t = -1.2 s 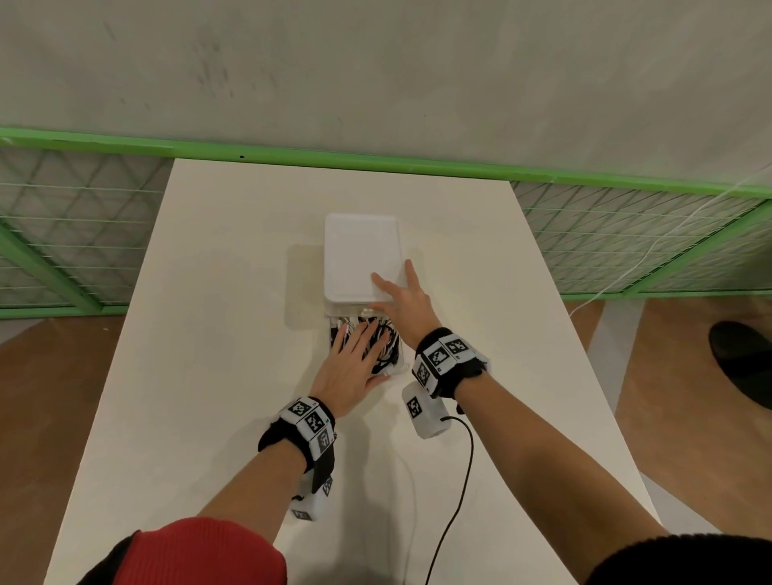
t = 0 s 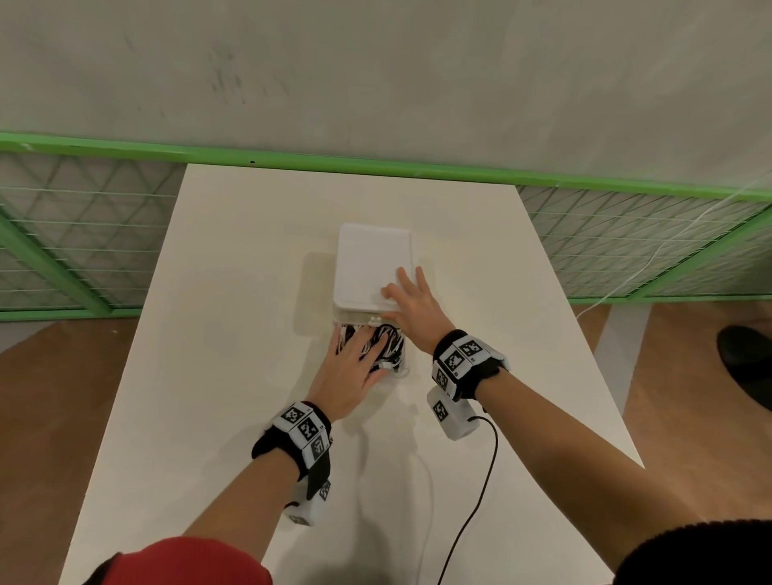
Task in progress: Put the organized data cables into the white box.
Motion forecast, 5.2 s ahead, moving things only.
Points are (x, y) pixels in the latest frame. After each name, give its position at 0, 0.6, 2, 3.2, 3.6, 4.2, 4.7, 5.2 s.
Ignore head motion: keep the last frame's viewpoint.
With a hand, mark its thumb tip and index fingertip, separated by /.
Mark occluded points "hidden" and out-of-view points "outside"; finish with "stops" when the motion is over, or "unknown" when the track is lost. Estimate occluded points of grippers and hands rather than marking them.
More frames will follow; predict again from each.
left hand: (387, 363)/(382, 341) (376, 350)/(377, 351) (382, 384)/(380, 344) (376, 362)/(381, 358) (382, 371)/(383, 369) (378, 386)/(385, 365) (383, 390)/(391, 347) (373, 369)/(385, 350)

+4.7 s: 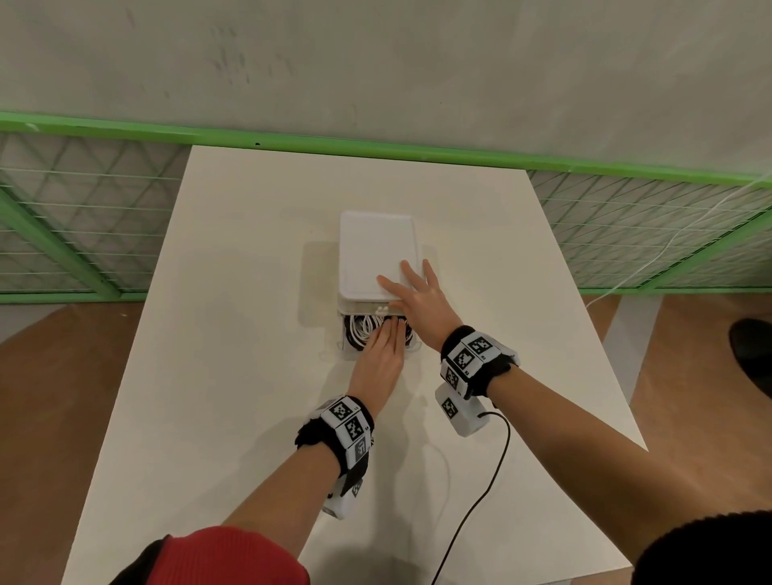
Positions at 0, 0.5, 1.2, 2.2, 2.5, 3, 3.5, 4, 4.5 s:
bunch of coiled black and white data cables: (375, 332) (373, 330) (377, 332) (383, 324) (386, 324) (392, 324) (389, 328) (383, 326) (380, 327)
left hand: (387, 375)/(395, 332) (378, 354)/(389, 335) (367, 338)/(329, 299) (371, 326)/(344, 304) (374, 319)/(346, 302) (375, 322)/(349, 304) (374, 321)/(347, 305) (372, 324)/(345, 304) (368, 339)/(347, 303)
right hand: (400, 300)/(381, 272) (399, 305)/(379, 275) (398, 327)/(405, 268) (392, 325)/(416, 289) (390, 332)/(416, 296) (370, 328)/(376, 343) (377, 342)/(378, 356) (394, 331)/(419, 308) (400, 328)/(419, 311)

